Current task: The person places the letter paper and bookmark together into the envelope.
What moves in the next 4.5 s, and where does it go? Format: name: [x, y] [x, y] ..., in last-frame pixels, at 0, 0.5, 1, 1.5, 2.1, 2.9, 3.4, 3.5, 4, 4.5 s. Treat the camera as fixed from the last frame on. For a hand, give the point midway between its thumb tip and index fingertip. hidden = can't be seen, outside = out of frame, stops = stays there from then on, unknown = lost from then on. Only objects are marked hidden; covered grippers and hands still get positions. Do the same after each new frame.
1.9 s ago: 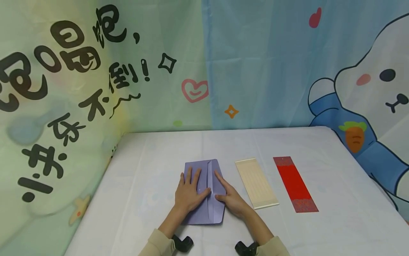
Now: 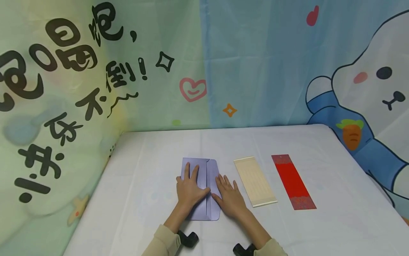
cream letter paper: [255, 181] [255, 181] [255, 181] [254, 182] [252, 181] [252, 179] [240, 181] [234, 182] [221, 187] [219, 188]
right hand: [223, 184] [253, 173] [257, 174] [258, 173] [258, 174] [261, 172] [250, 174] [246, 175] [234, 180] [230, 182]

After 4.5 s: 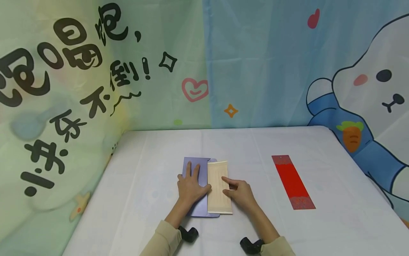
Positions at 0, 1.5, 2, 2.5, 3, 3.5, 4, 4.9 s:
cream letter paper: [219, 187] [212, 188] [210, 187] [209, 187] [208, 187] [208, 187] [208, 187] [208, 174]
right hand: [230, 182] [220, 187] stops

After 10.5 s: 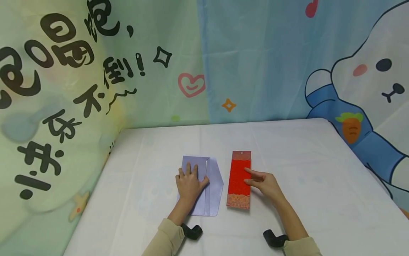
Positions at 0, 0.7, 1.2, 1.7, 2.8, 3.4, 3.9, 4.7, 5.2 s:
red bookmark: [240, 180] [218, 185] [216, 185] [213, 185] [214, 185] [214, 186] [212, 186] [210, 186] [208, 186]
right hand: [252, 172] [229, 179] [228, 178] [224, 181] [224, 180] [220, 182] [222, 182] [220, 180] [217, 181]

